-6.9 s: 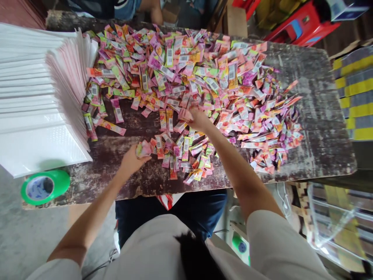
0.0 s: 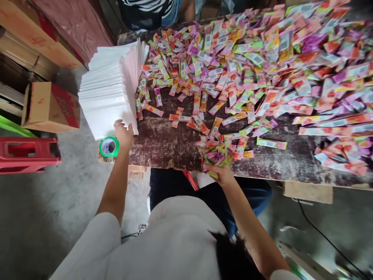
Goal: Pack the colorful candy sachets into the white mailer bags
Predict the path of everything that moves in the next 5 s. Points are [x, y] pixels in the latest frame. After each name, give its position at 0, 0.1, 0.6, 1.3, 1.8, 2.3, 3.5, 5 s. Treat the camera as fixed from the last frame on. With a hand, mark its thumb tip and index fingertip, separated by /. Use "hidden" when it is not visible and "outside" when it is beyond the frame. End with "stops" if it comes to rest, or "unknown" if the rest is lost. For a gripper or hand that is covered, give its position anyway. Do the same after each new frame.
white mailer bag: [110, 120] [110, 121] [109, 120] [171, 140] [169, 137] [168, 132] [186, 113] [182, 140]
bunch of colorful candy sachets: [217, 158] [214, 155] [219, 159] [192, 161] [193, 152] hidden hidden hidden
left hand: [134, 126]/[127, 121] [130, 125]/[123, 119] [128, 126]/[124, 121] [181, 154]/[181, 154] [182, 154]/[184, 155] [191, 150]/[191, 152] [188, 155]/[189, 147] [187, 157]/[186, 157]
right hand: [203, 167]/[205, 158] [202, 165]/[205, 155] [207, 168]/[211, 160] [200, 166]/[198, 152] [201, 156]/[202, 145] [197, 152]/[199, 148] [195, 151]/[197, 147] [183, 171]/[185, 160]

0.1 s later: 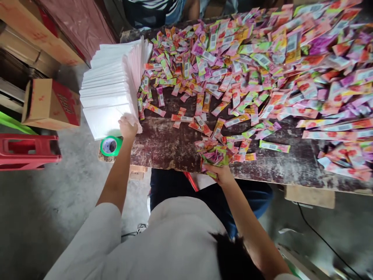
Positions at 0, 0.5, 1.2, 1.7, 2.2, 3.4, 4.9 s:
white mailer bag: [111, 121] [109, 120] [172, 141] [170, 139] [170, 133] [188, 114] [184, 142]
bunch of colorful candy sachets: [216, 157] [221, 161] [193, 163] [194, 153] hidden hidden hidden
left hand: [131, 125]/[124, 119] [129, 127]/[125, 121] [182, 156]/[182, 155] [184, 156]/[185, 156] [192, 152]/[192, 154] [189, 157]/[190, 149] [188, 158]/[187, 159]
right hand: [204, 167]/[207, 157] [209, 170]/[213, 161] [201, 168]/[199, 154] [202, 157]/[203, 147] [199, 154]/[200, 149] [196, 152]/[199, 149] [184, 172]/[186, 161]

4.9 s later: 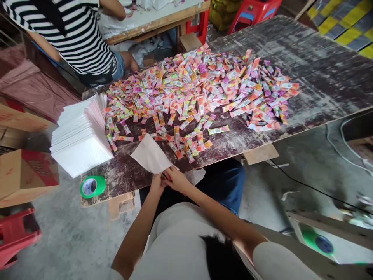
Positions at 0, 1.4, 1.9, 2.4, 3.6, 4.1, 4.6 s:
white mailer bag: [152, 155] [145, 149] [146, 151] [150, 155] [147, 158] [145, 155] [154, 151]
left hand: [163, 167]/[164, 168] [159, 171]/[159, 179] [167, 173]/[163, 183] [165, 176]/[164, 179] [144, 170]/[141, 168] [158, 167]/[158, 153] [159, 170]/[162, 160]
right hand: [164, 181]/[162, 170] [157, 170]/[155, 160] unknown

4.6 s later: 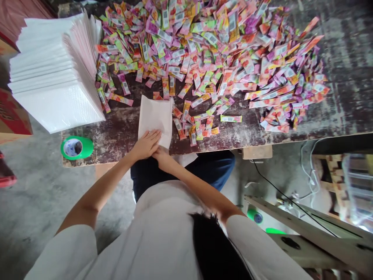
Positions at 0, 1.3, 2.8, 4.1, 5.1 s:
left hand: [157, 146]/[162, 135] [146, 132]/[144, 134] [139, 55]/[123, 42] [171, 116]/[176, 101] [153, 111]/[153, 110]
right hand: [160, 159]/[151, 159] [161, 131]/[163, 133] [164, 42]/[173, 16] [203, 120]/[211, 104] unknown

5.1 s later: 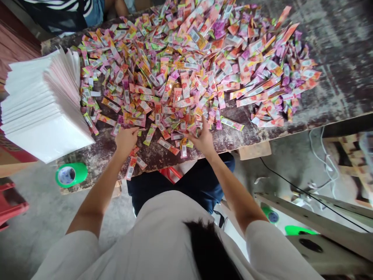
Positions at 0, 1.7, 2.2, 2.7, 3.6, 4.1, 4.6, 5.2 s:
bunch of colorful candy sachets: hidden [172, 114] [156, 116] [163, 126] [166, 126] [175, 136] stops
small bunch of candy sachets: hidden hidden [129, 131] [128, 139] [131, 142] [113, 152] [115, 162] [128, 145]

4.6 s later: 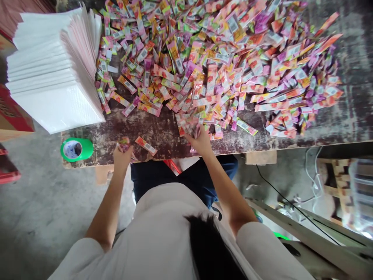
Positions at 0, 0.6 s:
small bunch of candy sachets: [124, 145] [140, 130]
left hand: [134, 146]/[130, 147] [140, 133]/[140, 128]

